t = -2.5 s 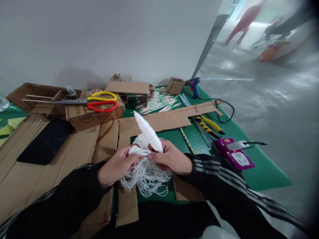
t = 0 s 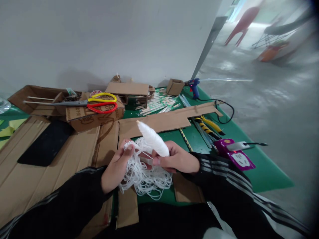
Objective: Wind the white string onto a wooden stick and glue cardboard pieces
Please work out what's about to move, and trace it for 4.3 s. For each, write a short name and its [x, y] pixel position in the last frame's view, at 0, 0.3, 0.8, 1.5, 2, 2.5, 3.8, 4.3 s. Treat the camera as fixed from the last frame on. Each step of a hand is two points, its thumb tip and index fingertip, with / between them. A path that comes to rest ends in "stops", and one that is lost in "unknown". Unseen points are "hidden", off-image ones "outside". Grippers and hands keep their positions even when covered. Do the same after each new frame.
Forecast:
wooden stick wound with white string: [153, 139] [149, 144] [155, 130] [146, 137] [148, 135] [149, 135] [147, 142] [162, 130]
left hand: [134, 144]/[135, 147] [136, 145]/[135, 147] [137, 147]/[134, 148] [148, 160]/[142, 147] [139, 150]/[137, 148] [138, 146]/[137, 150] [137, 148]/[135, 146] [136, 147]/[134, 150]
right hand: [152, 161]/[155, 164] [151, 166]/[155, 167] [150, 149]/[148, 148] [145, 156]/[146, 155] [146, 154]/[151, 158] [146, 155]/[153, 159] [151, 154]/[151, 154] [157, 149]/[163, 155]

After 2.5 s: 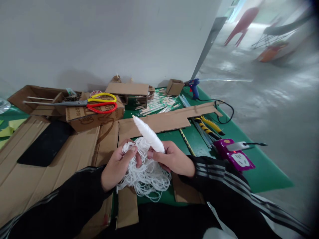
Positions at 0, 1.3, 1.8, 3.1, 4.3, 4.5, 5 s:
wooden stick wound with white string: [149, 135] [147, 142] [162, 131] [155, 128] [162, 150] [161, 160] [132, 169]
tangled pile of white string: [145, 171] [145, 173] [147, 169] [146, 172] [148, 172] [147, 174] [145, 179]
left hand: [137, 146]/[137, 150] [137, 148]/[135, 147] [136, 147]/[134, 151] [138, 152]/[139, 152] [144, 157]/[143, 142] [145, 161]/[143, 143] [151, 178]/[153, 160]
right hand: [146, 155]/[153, 159] [151, 154]/[151, 155] [157, 149]/[163, 155] [149, 151]/[151, 150] [173, 157]/[178, 164] [173, 167]/[180, 171] [146, 176]/[152, 179]

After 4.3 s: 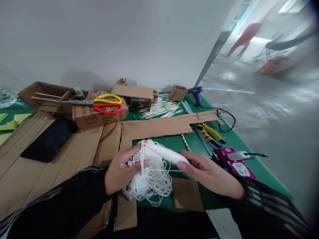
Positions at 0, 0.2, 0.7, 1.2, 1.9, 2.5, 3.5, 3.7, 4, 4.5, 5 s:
wooden stick wound with white string: [165, 154] [163, 163] [135, 171] [130, 165] [114, 143] [127, 129] [122, 130] [121, 132] [117, 133] [128, 143] [136, 123]
tangled pile of white string: [149, 175] [149, 177] [146, 182] [147, 180] [151, 171] stops
left hand: [147, 160]/[147, 144] [148, 164]/[146, 146] [153, 181]/[156, 163] [152, 172]/[153, 162] [127, 143]/[130, 134] [139, 129]/[144, 124] [143, 135]/[144, 130] [141, 136]/[143, 130] [142, 136]/[142, 130] [145, 149]/[149, 143] [144, 141]/[141, 142]
right hand: [176, 161]/[180, 169] [175, 171]/[182, 176] [150, 178]/[154, 182] [160, 153]/[156, 165] [192, 143]/[195, 138] [175, 136]/[168, 143] [176, 147]/[172, 157] [174, 139]/[173, 148] [168, 176]/[170, 186] [219, 160]/[221, 178] [210, 143]/[212, 157]

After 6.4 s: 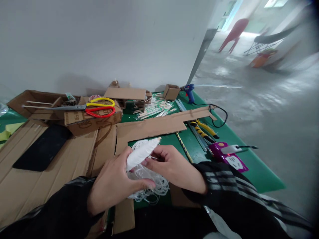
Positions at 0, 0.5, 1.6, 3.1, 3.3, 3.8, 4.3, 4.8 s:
wooden stick wound with white string: [142, 153] [129, 143] [125, 148] [127, 144] [124, 141] [118, 140] [126, 143] [129, 146]
left hand: [148, 181]/[138, 159] [137, 159]/[135, 165] [137, 162]/[133, 162] [143, 163]/[138, 163] [141, 161]/[133, 162] [134, 165]/[127, 159] [138, 161]/[135, 163] [141, 161]/[137, 183]
right hand: [141, 161]/[140, 163] [148, 166]/[152, 161] [139, 165]/[143, 167] [142, 164]/[147, 167] [143, 163]/[148, 165] [145, 162]/[149, 163] [150, 155]/[152, 161] [159, 144]/[157, 151]

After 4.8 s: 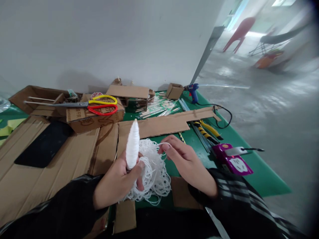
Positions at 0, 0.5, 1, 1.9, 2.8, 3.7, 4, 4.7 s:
wooden stick wound with white string: [133, 145] [138, 147] [192, 133] [176, 183] [160, 179] [167, 175] [157, 177] [115, 131]
tangled pile of white string: [149, 173] [151, 180] [150, 174] [147, 172] [151, 170] [150, 169] [153, 171] [155, 172]
left hand: [144, 161]/[140, 183] [147, 164]/[148, 167] [148, 170]/[148, 164] [140, 161]/[142, 161] [149, 157]/[147, 155] [154, 184]/[155, 183] [163, 184]/[163, 163] [91, 124]/[99, 123]
right hand: [164, 144]/[161, 151] [131, 157]/[137, 156] [191, 107]/[179, 121] [176, 194]/[169, 183] [163, 189]/[164, 193] [163, 168]/[161, 179] [161, 173]/[157, 181] [184, 158]/[183, 166]

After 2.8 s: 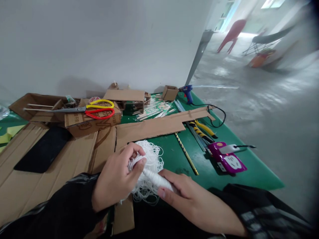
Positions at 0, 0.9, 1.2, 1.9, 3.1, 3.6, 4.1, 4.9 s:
wooden stick wound with white string: [155, 178] [161, 174] [152, 176] [111, 133] [130, 128] [132, 130] [133, 128] [126, 131]
tangled pile of white string: [146, 169] [145, 168] [149, 171] [150, 171] [153, 169] [153, 165] [153, 168] [152, 169]
left hand: [143, 157]/[142, 155] [148, 182]/[149, 182] [156, 182]/[158, 163] [87, 128]/[95, 127] [143, 137]/[146, 150] [143, 139]/[146, 153] [146, 143]/[149, 159] [143, 138]/[144, 132]
right hand: [157, 188]/[159, 192] [157, 167]/[156, 178] [156, 172]/[152, 180] [178, 157]/[177, 165] [157, 137]/[154, 135] [159, 135]/[157, 135] [160, 135]/[159, 134] [156, 139]/[158, 142]

